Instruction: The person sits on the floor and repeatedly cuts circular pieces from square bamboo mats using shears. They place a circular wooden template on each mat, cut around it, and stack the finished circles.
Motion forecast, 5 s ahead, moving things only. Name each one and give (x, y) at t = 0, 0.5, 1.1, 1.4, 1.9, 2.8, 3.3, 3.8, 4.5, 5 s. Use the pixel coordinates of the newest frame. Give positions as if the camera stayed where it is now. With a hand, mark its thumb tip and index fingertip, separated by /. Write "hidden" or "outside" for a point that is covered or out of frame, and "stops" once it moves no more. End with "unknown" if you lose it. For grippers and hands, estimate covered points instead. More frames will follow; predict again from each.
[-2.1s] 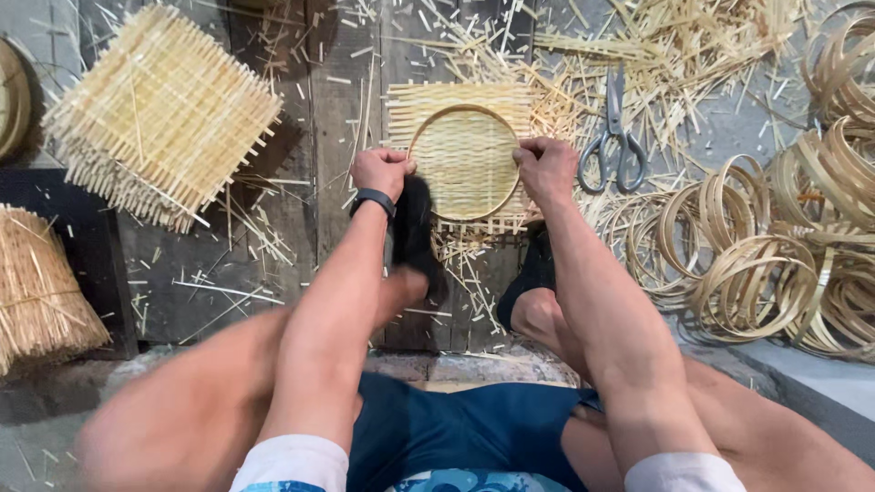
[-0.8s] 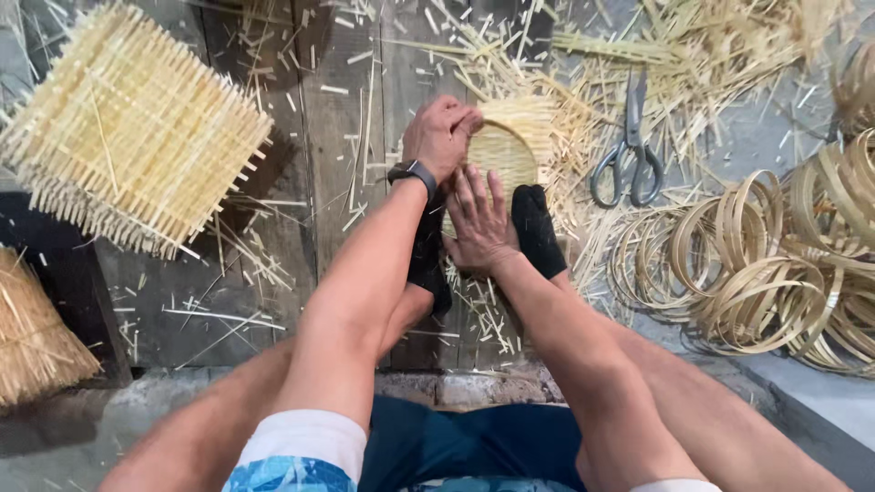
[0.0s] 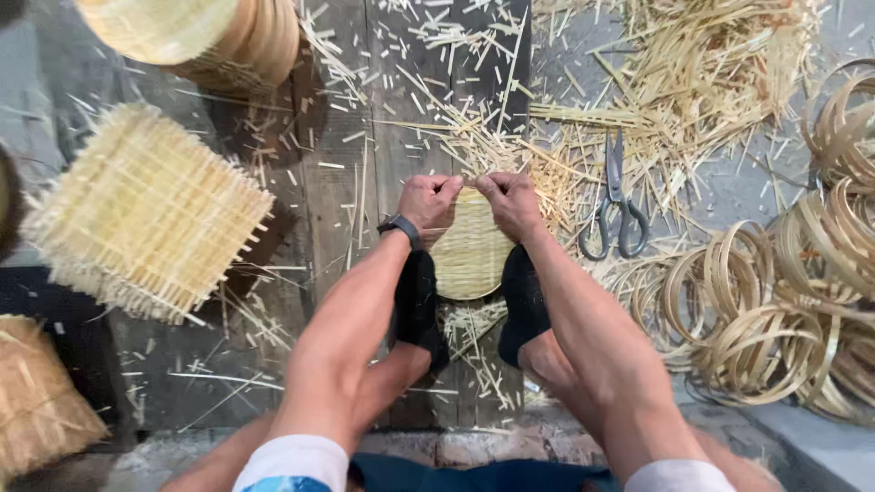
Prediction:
metal shears: (614, 195) (614, 195) (596, 213) (584, 270) (556, 253) (531, 229) (532, 232) (539, 224) (534, 207) (530, 204)
round wooden template: hidden (482, 284) (460, 243) (462, 238) (478, 247) (474, 255) (475, 262) (480, 255) (493, 238) (489, 233)
bamboo hoop: (468, 242) (464, 239) hidden hidden hidden hidden hidden hidden (493, 238) (489, 233)
left hand: (455, 181)/(451, 188) (451, 264)/(455, 250) (488, 256)/(452, 207) (493, 249)/(454, 202) (506, 263)/(465, 217) (495, 277)/(473, 219) (483, 290)/(482, 229) (501, 278)/(471, 221) (500, 268)/(525, 214) (507, 260)/(511, 202)
right hand: (481, 182)/(475, 188) (654, 256)/(662, 258) (585, 245)/(594, 235) (573, 285)/(590, 278) (559, 262)/(581, 257) (554, 250)/(570, 229) (562, 251)/(575, 228) (565, 248)/(574, 231) (565, 222)/(580, 212) (551, 234)/(580, 232)

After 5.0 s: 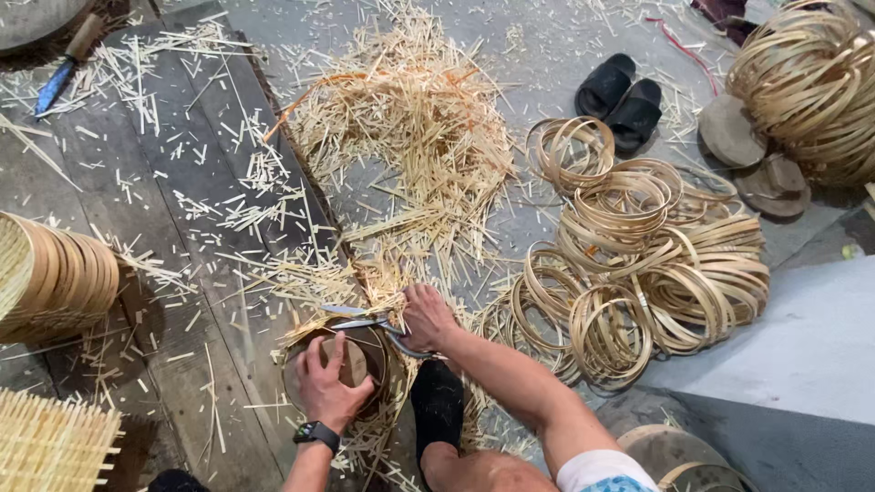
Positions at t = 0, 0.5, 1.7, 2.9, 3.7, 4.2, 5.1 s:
metal shears: (376, 320) (386, 331) (435, 291) (406, 286) stops
round wooden template: (338, 366) (334, 382) (338, 388) (344, 392) (342, 397) (337, 373) (392, 358)
bamboo hoop: (338, 366) (325, 384) (330, 390) (338, 392) (334, 401) (327, 379) (276, 394)
left hand: (368, 379)/(341, 331) (360, 399)/(340, 350) (322, 349)/(305, 343) (350, 354)/(335, 341) (295, 404)/(295, 402) (329, 413)/(331, 412) (238, 373)/(232, 377)
right hand: (405, 334)/(428, 320) (415, 330)/(420, 316) (450, 323)/(467, 311) (376, 364)/(384, 365) (384, 383)/(387, 380) (374, 386)/(378, 390) (413, 358)/(392, 343)

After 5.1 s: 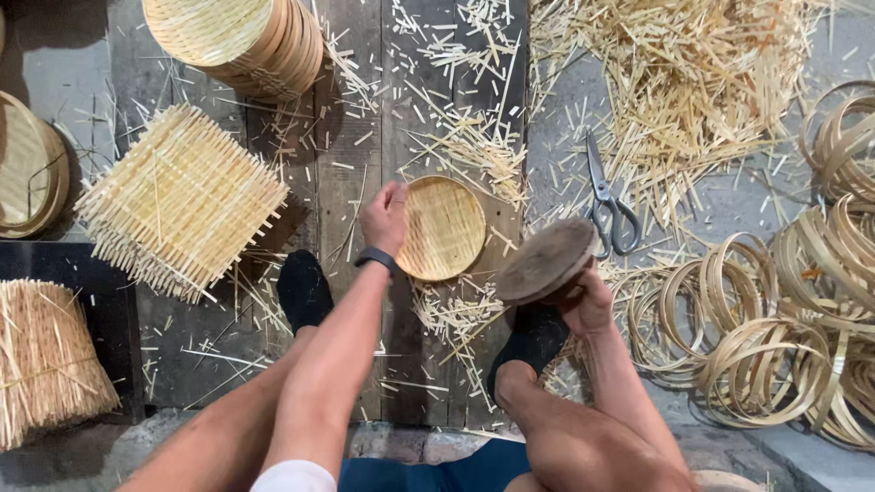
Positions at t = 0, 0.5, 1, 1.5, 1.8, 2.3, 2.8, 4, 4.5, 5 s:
round wooden template: (547, 261) (542, 281) (548, 281) (522, 262) (488, 241) (464, 226) hidden hidden hidden hidden
woven bamboo mat: (437, 228) (459, 176) outside (199, 7) stops
bamboo hoop: (437, 228) (459, 176) outside (199, 7) stops
woven bamboo mat: (183, 195) (183, 195) (183, 195) (183, 195) (193, 193) (185, 184) (464, 244) (459, 225) stops
bamboo hoop: hidden hidden hidden hidden hidden hidden hidden (822, 398) (700, 314) (490, 281)
thin bamboo hoop: hidden hidden hidden hidden hidden hidden hidden hidden (688, 305) (575, 219)
left hand: (406, 189)/(396, 190) (445, 227)/(453, 211) (236, 57)/(245, 38) (263, 90)/(233, 42) (267, 233)/(217, 197) (227, 225)/(225, 214) (438, 306)/(451, 283) (356, 218)/(347, 209) (437, 189)/(447, 198) (428, 204)/(433, 225)
right hand: (571, 275)/(553, 247) (568, 295)/(556, 262) (575, 294)/(567, 269) (547, 262)/(534, 256) (535, 246)/(517, 246) (520, 268)/(514, 254) (523, 241)/(517, 239) (790, 371)/(823, 390) (642, 354)/(632, 338) (595, 223)/(574, 253)

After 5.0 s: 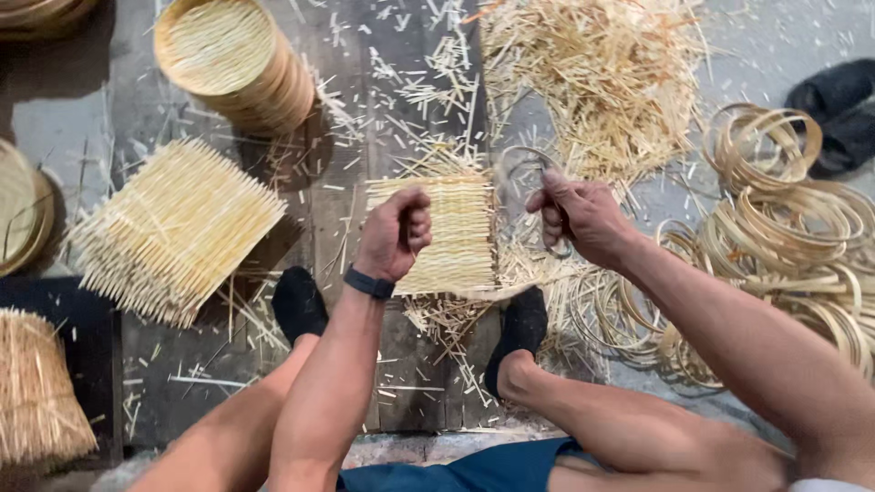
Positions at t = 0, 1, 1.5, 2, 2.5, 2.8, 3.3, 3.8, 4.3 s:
woven bamboo mat: (435, 234) (435, 234) (435, 234) (435, 234) (437, 224) (453, 217) (442, 238) (426, 227) (427, 251)
bamboo hoop: (472, 243) (429, 237) (433, 235) (433, 236) (437, 232) (447, 227) (441, 236) (426, 227) hidden
thin bamboo hoop: (530, 191) (534, 174) stops
left hand: (411, 186)/(418, 205) (383, 239)/(377, 229) (388, 238)/(380, 230) (389, 241)/(382, 236) (411, 205)/(405, 199) (428, 188)/(427, 186) (423, 187)/(421, 197) (431, 213)/(418, 193) (435, 280)/(424, 244)
right hand: (547, 178)/(535, 208) (471, 225)/(477, 215) (475, 220)/(482, 211) (476, 221)/(481, 214) (428, 268)/(431, 219) (425, 280)/(416, 244) (447, 188)/(451, 198) (549, 190)/(558, 198) (542, 231)/(543, 220)

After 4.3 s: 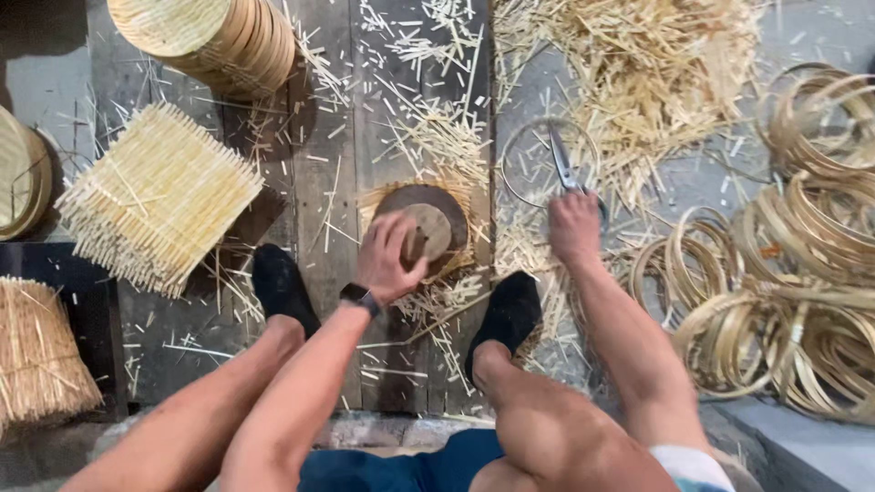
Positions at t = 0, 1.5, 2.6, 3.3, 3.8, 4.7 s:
metal shears: (570, 184) (607, 191) (607, 191) (602, 198) (562, 253) (529, 213)
round wooden template: (421, 230) (455, 232) (455, 232) (450, 216) stops
woven bamboo mat: (418, 230) (456, 233) (451, 234) (449, 213) stops
left hand: (425, 261)/(413, 224) (472, 207)/(475, 189) (419, 220)/(405, 224) (464, 258)/(461, 195) (481, 236)/(458, 188) (465, 254)/(476, 205)
right hand: (551, 214)/(554, 201) (490, 227)/(504, 230) (489, 233)/(500, 232) (568, 230)/(608, 224) (544, 257)/(568, 260) (544, 221)/(565, 219)

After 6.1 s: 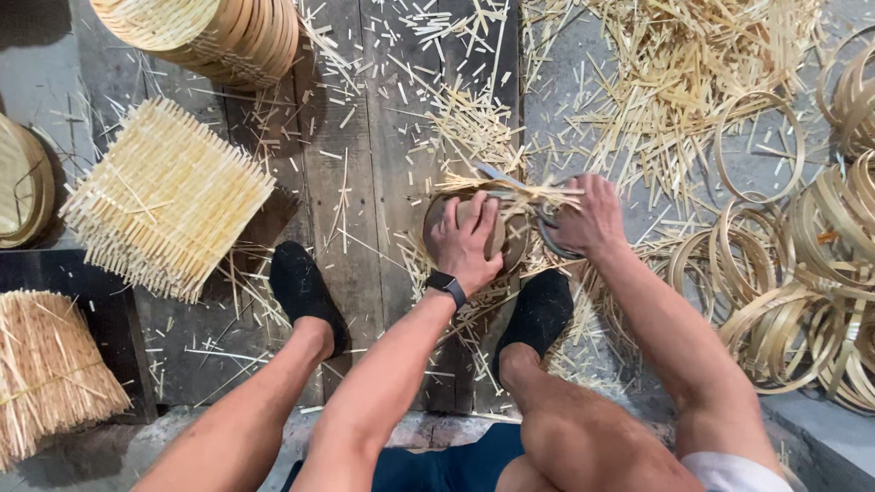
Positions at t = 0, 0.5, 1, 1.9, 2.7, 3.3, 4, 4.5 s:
metal shears: (530, 194) (526, 193) (528, 199) (526, 208) (567, 194) (560, 168) (607, 158) (607, 158)
round wooden template: (473, 232) (472, 231) (469, 232) (463, 235) (464, 239) (469, 244) stops
bamboo hoop: (473, 232) (472, 231) (469, 231) (463, 235) (463, 239) (468, 243) stops
left hand: (499, 252)/(492, 197) (474, 273)/(508, 220) (494, 260)/(489, 202) (496, 268)/(496, 216) (480, 286)/(504, 249) (491, 268)/(502, 233) (489, 192)/(479, 195) (433, 232)/(424, 230)
right hand: (552, 216)/(579, 194) (553, 207)/(575, 186) (548, 215)/(576, 199) (546, 220)/(578, 204) (570, 211)/(600, 210) (581, 202)/(597, 201) (516, 229)/(523, 231) (521, 240)/(524, 240)

